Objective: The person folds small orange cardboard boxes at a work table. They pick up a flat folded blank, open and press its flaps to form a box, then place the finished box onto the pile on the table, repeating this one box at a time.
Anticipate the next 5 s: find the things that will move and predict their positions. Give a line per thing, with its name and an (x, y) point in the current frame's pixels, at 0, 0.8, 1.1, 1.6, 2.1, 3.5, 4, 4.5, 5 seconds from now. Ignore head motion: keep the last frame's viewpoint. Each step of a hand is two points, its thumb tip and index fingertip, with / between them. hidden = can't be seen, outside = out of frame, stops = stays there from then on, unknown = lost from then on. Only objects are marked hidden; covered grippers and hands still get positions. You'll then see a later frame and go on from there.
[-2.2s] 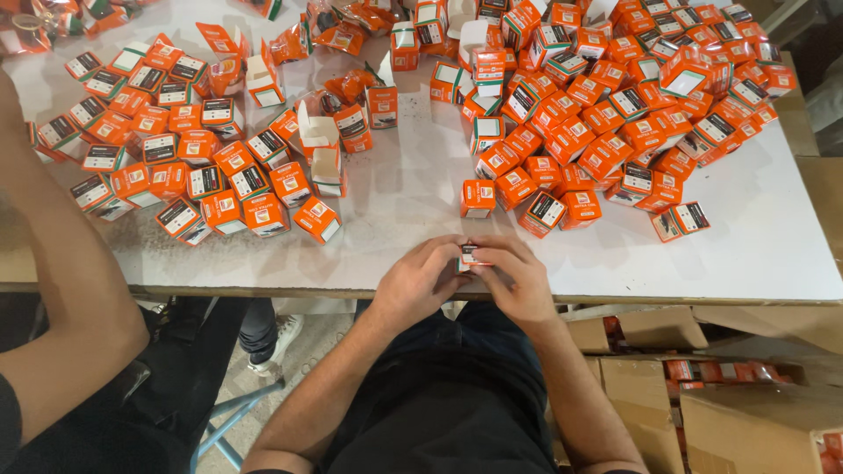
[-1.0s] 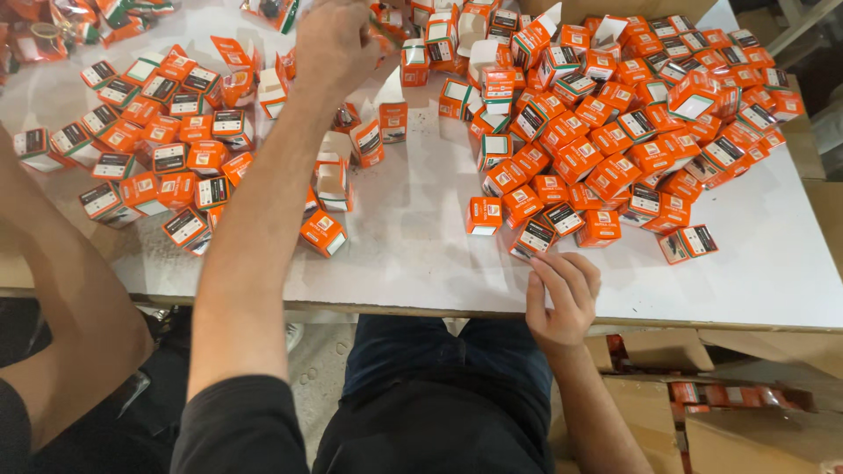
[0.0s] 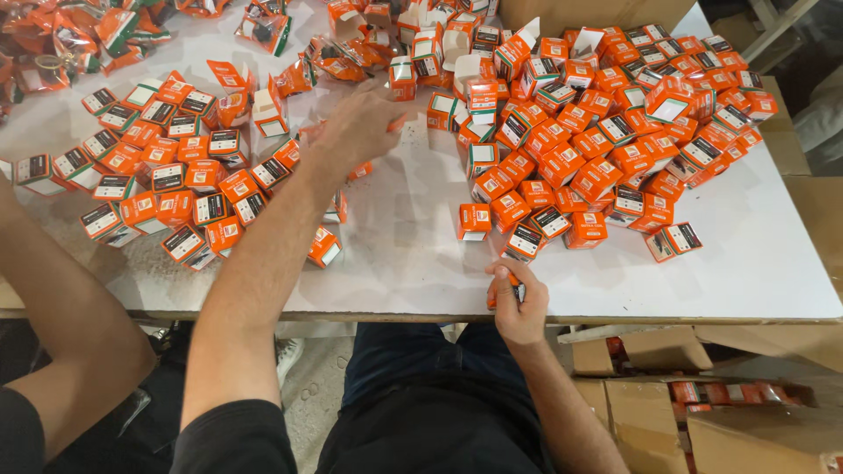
small orange cardboard box: (396, 124) (467, 270) (458, 268) (459, 260) (460, 264) (461, 269) (469, 263) (465, 269) (465, 276)
orange plastic packet with part: (503, 287) (496, 293) (505, 285) (496, 279) (506, 288) (461, 277) (470, 272) hidden hidden
left hand: (394, 131)/(402, 119) (445, 297)/(453, 276) (426, 290)/(437, 265) (441, 290)/(436, 261) (451, 292)/(455, 247) (455, 299)/(451, 269) (452, 295)/(461, 271) (455, 296)/(456, 280) (455, 295)/(445, 272)
right hand: (498, 270)/(489, 274) (476, 283)/(482, 268) (485, 274)/(486, 266) (478, 269)/(484, 263) (486, 302)/(510, 281) (466, 292)/(463, 266) (464, 288)/(476, 256) (471, 280)/(478, 255) (465, 291)/(465, 267)

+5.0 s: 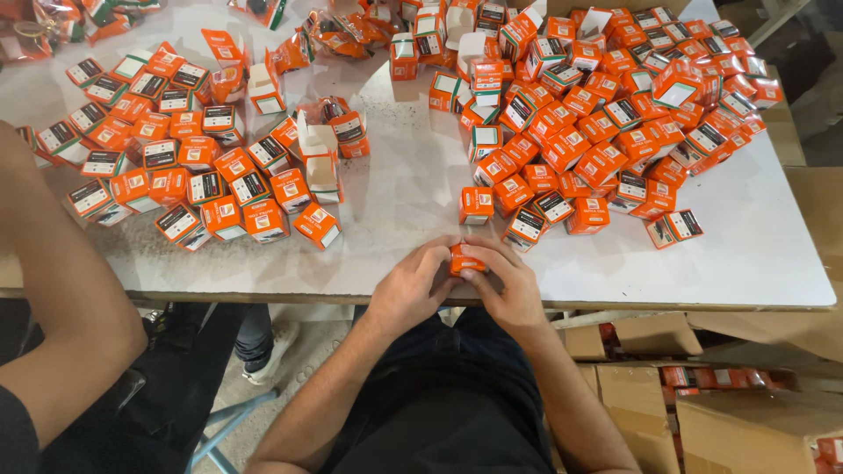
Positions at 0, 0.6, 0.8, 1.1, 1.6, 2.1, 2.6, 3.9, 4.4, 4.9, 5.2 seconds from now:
small orange cardboard box: (466, 259) (500, 217) stops
orange plastic packet with part: (337, 37) (337, 37) (341, 35) (344, 33) (499, 216) (531, 267) (526, 281) (471, 265) (486, 264) (497, 277) (498, 264)
open orange cardboard box: (349, 134) (349, 134) (349, 134) (349, 134) (349, 134) (349, 134) (392, 141) hidden hidden (460, 261) (461, 249)
left hand: (455, 279)/(446, 255) (440, 234)/(446, 202) (367, 36)/(354, 13) (351, 27)/(351, 28) (448, 210)/(456, 202) (477, 293)/(486, 251) (378, 156)/(381, 141) (444, 327)/(445, 308) (473, 296)/(488, 268) (448, 293)/(447, 257) (433, 264)/(438, 251)
right hand: (465, 275)/(466, 251) (495, 241)/(501, 219) (497, 241)/(503, 218) (503, 251)/(505, 233) (457, 302)/(515, 232) (508, 255)/(513, 248) (509, 265)/(496, 261) (456, 252)/(457, 241) (468, 250)/(471, 239) (477, 268)/(485, 252) (484, 246)/(486, 232)

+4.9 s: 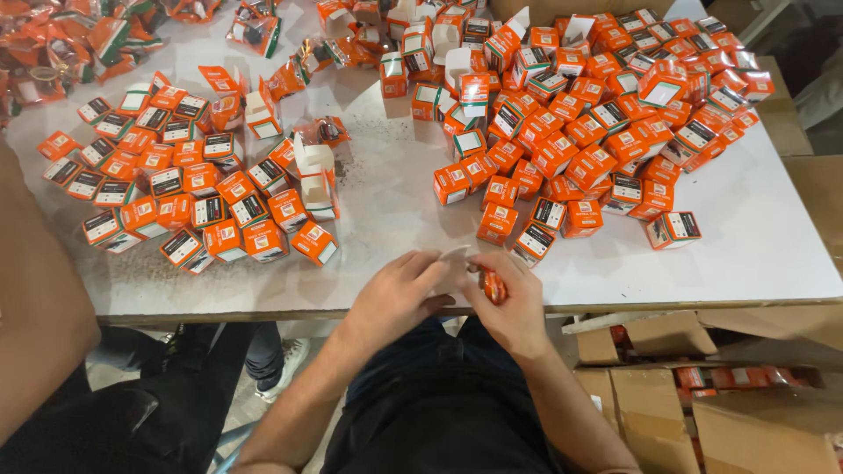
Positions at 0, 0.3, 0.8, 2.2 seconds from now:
orange plastic packet with part: (491, 284) (493, 271) (498, 261) (461, 263)
open orange cardboard box: (454, 270) (455, 258) (463, 254) (460, 253)
left hand: (445, 302)/(441, 266) (430, 275)/(434, 261) (459, 281)/(454, 247) (460, 281)/(452, 246)
right hand: (473, 276)/(480, 260) (479, 254)/(480, 240) (492, 275)/(502, 230) (467, 267)/(468, 250)

